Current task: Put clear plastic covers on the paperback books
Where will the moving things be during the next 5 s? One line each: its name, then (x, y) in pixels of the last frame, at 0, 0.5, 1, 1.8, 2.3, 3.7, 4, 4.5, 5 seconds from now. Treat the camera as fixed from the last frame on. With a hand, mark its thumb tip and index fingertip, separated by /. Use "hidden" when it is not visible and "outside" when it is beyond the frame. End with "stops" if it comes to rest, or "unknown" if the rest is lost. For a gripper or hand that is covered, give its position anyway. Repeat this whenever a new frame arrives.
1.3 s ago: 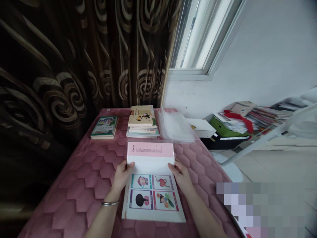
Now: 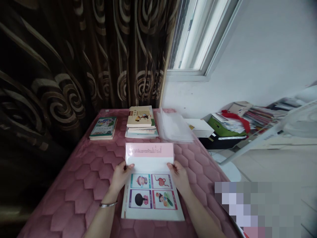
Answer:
left hand: (133, 165)/(132, 167) (133, 165)/(132, 164) (133, 165)/(132, 166) (133, 165)/(132, 167) (133, 165)/(132, 166) (133, 157)/(130, 160) (131, 159)/(126, 156) (140, 160)/(146, 153) (153, 164)/(154, 155)
right hand: (168, 164)/(171, 170) (167, 164)/(169, 169) (167, 164)/(168, 168) (166, 166)/(165, 164) (167, 165)/(165, 166) (167, 155)/(167, 164) (167, 156)/(167, 162) (165, 158)/(164, 155) (161, 156)/(160, 152)

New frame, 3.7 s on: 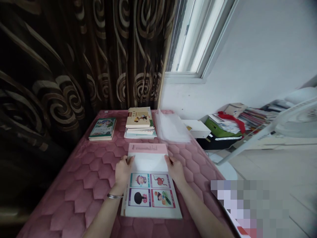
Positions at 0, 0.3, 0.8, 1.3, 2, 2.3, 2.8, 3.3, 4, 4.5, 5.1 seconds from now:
left hand: (132, 157)/(130, 160) (130, 159)/(125, 157) (140, 160)/(145, 153) (152, 164)/(153, 155) (152, 163)/(152, 156) (147, 161)/(149, 152) (142, 154)/(140, 146) (139, 161)/(136, 154) (144, 178)/(138, 165) stops
right hand: (166, 155)/(166, 164) (165, 156)/(165, 162) (164, 158)/(162, 155) (160, 156)/(159, 152) (152, 151)/(160, 145) (147, 154)/(150, 148) (149, 155)/(150, 149) (148, 155)/(150, 149) (137, 156)/(128, 154) (138, 152)/(129, 153) (157, 164)/(149, 159)

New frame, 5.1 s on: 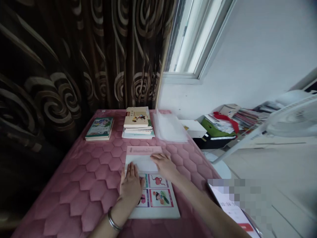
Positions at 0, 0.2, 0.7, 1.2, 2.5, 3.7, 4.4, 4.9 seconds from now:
pink paperback book in clear plastic cover: (148, 180) (147, 180) (146, 179) (146, 179) (148, 179) (151, 169) (143, 169) (137, 170)
left hand: (140, 177)/(135, 165) (151, 173)/(145, 161) (165, 169)/(161, 159) (165, 169)/(161, 159) (158, 218)/(161, 201) (116, 170)/(121, 170) (123, 167)/(122, 166) (120, 165)/(122, 167)
right hand: (155, 164)/(146, 159) (159, 164)/(152, 160) (160, 153)/(164, 154) (160, 150)/(165, 150) (149, 146)/(150, 148) (175, 169)/(176, 173) unknown

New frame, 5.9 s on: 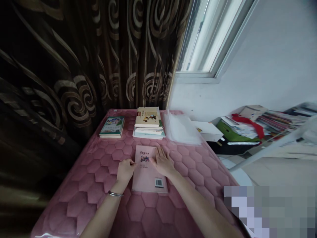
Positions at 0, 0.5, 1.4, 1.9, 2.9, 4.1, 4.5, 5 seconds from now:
pink paperback book in clear plastic cover: (150, 168) (149, 168) (153, 135) (158, 144) (155, 155) (153, 160) stops
left hand: (135, 164)/(135, 166) (136, 163)/(135, 165) (153, 152)/(154, 150) (143, 144)/(139, 136) (145, 145)/(144, 145) (151, 163)/(155, 154) (148, 165)/(153, 155) (139, 183)/(144, 171)
right hand: (150, 158)/(156, 149) (151, 157)/(156, 149) (154, 142)/(148, 142) (166, 144)/(161, 138) (168, 146)/(165, 146) (161, 155)/(160, 148) (162, 155)/(160, 148) (167, 166)/(163, 163)

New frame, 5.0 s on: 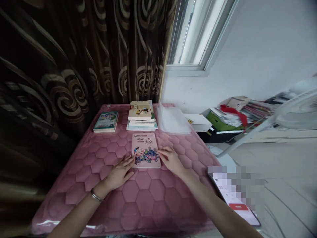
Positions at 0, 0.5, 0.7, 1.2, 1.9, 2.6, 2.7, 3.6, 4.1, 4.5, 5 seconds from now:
pink paperback book in clear plastic cover: (146, 149) (146, 149) (146, 149) (146, 150) (145, 150) (144, 155) (142, 158) (146, 148) stops
left hand: (133, 171)/(137, 160) (137, 167)/(140, 167) (137, 167)/(138, 168) (133, 168)/(134, 170) (131, 157)/(131, 157) (133, 153)/(133, 151) (133, 149)/(133, 147) (126, 149)/(126, 148) (128, 154)/(131, 152) (142, 159)/(144, 160) (130, 159)/(132, 160)
right hand: (159, 153)/(155, 151) (141, 168)/(140, 167) (146, 167)/(146, 167) (159, 167)/(156, 166) (161, 159)/(157, 159) (155, 162)/(152, 163) (154, 165)/(151, 165) (162, 160)/(159, 151) (163, 160)/(159, 152) (145, 161)/(145, 159) (163, 157)/(162, 159)

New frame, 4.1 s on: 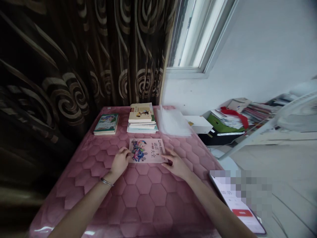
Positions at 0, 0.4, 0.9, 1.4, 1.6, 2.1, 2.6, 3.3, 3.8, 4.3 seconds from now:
left hand: (129, 157)/(132, 155) (142, 162)/(145, 163) (131, 162)/(133, 164) (128, 162)/(132, 163) (137, 163)/(139, 165) (156, 164)/(156, 163) (138, 160)/(143, 159) (130, 153)/(136, 154) (141, 168)/(144, 168) (137, 166)/(137, 168)
right hand: (163, 164)/(160, 156) (145, 164)/(145, 162) (163, 161)/(163, 163) (168, 161)/(167, 163) (164, 158)/(165, 160) (153, 141)/(151, 141) unknown

